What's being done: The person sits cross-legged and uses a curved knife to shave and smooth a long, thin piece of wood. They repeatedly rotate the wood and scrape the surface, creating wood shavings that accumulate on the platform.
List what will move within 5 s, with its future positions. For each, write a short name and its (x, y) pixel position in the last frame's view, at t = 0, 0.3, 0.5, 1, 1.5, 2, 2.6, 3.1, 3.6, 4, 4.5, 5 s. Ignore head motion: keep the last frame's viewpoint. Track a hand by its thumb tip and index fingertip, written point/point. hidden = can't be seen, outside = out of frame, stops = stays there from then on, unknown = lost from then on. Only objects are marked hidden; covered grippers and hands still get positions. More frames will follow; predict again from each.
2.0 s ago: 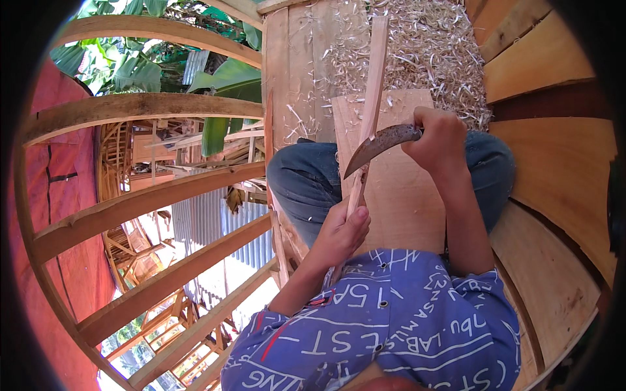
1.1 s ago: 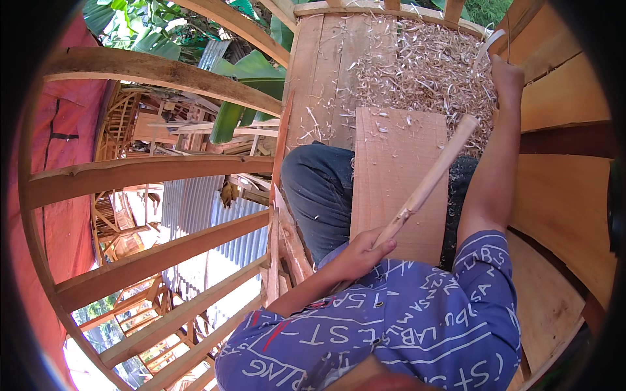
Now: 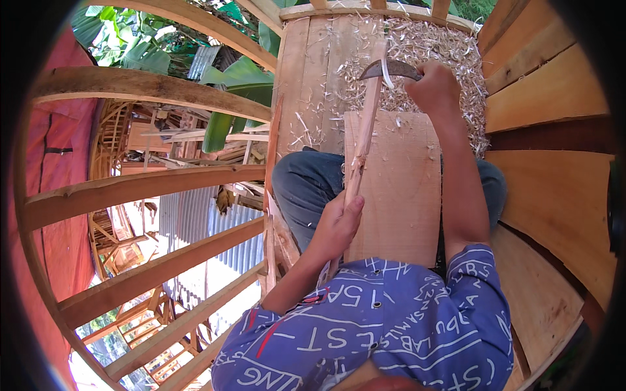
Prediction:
curved knife: (399, 68) (392, 59) (392, 55) (420, 70) (428, 108) (411, 170) (467, 128) (503, 133) (482, 147) (455, 163) (444, 171) (495, 145)
long thin wooden stick: (358, 164) (352, 167) (352, 166) (372, 174) (366, 182) (373, 196) (395, 206) (401, 207) (395, 208) (392, 205) (385, 208) (390, 207)
left hand: (360, 195)/(360, 209) (355, 191)/(355, 210) (356, 190)/(355, 209) (368, 204)/(365, 221) (357, 217)/(352, 226) (366, 231)/(355, 236) (382, 245)/(368, 241) (384, 251)/(369, 247) (384, 251)/(366, 247) (382, 250)/(365, 247) (376, 249)/(358, 246) (377, 250)/(361, 248)
right hand: (409, 81)/(416, 77) (400, 73)/(404, 70) (399, 69)/(404, 66) (415, 87)/(424, 85) (430, 147)/(431, 142) (428, 184)/(422, 182) (455, 171)/(453, 166) (492, 164)/(489, 161) (472, 181)/(464, 180) (470, 180)/(461, 181) (464, 185)/(456, 185) (487, 168)/(484, 164)

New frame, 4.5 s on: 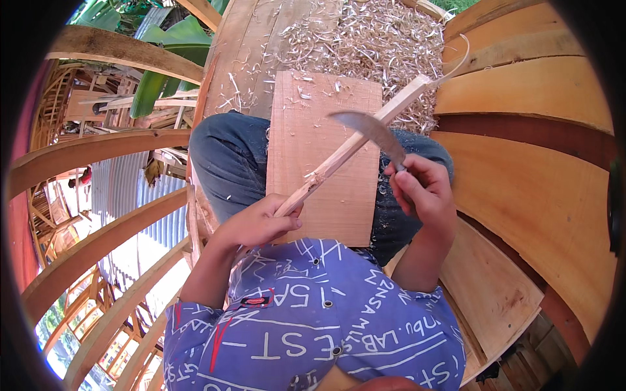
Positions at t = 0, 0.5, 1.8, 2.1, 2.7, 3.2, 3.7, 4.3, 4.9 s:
curved knife: (387, 143) (452, 124) (354, 139) (344, 152) (373, 124) (392, 106) (353, 119) (338, 122) (322, 126)
long thin wooden stick: (315, 180) (321, 179) (314, 161) (318, 155) (329, 159) (289, 138) (312, 147) (350, 204) (290, 132)
left hand: (303, 226)/(284, 223) (304, 228)/(286, 224) (297, 195)/(298, 210) (299, 180)/(303, 206) (309, 188)/(312, 211) (271, 168)/(282, 194) (296, 180)/(296, 204) (312, 208)/(310, 222) (278, 166)/(283, 190)
right hand: (411, 161)/(400, 160) (439, 146)/(435, 141) (357, 166)/(365, 168) (341, 166)/(366, 176) (356, 132)/(394, 140) (390, 116)/(403, 142) (335, 133)/(383, 137) (455, 55)/(442, 88) (309, 140)/(355, 138)

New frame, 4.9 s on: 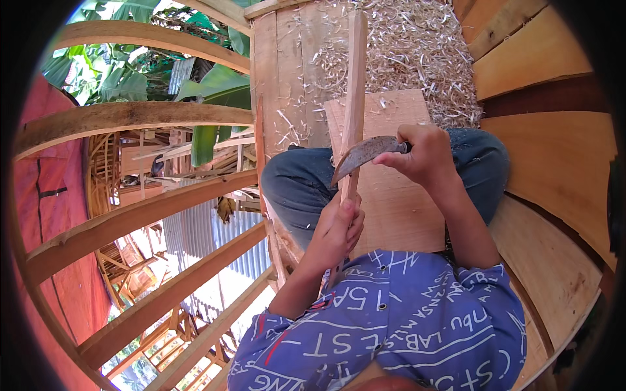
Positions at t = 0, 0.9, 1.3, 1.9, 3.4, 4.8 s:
curved knife: (378, 147) (382, 92) (390, 41) (367, 133) (396, 120) (385, 51)
long thin wooden stick: (350, 161) (353, 159) (355, 158) (341, 153) (356, 163) (337, 161)
left hand: (347, 195)/(356, 214) (353, 197)/(362, 212) (352, 193)/(363, 205) (335, 188)/(348, 208) (357, 207)/(350, 208) (340, 191)/(339, 200)
right hand: (369, 163)/(410, 151) (376, 100)/(418, 96) (385, 46)/(415, 64) (366, 140)/(399, 144) (388, 133)/(435, 130) (379, 70)/(417, 86)

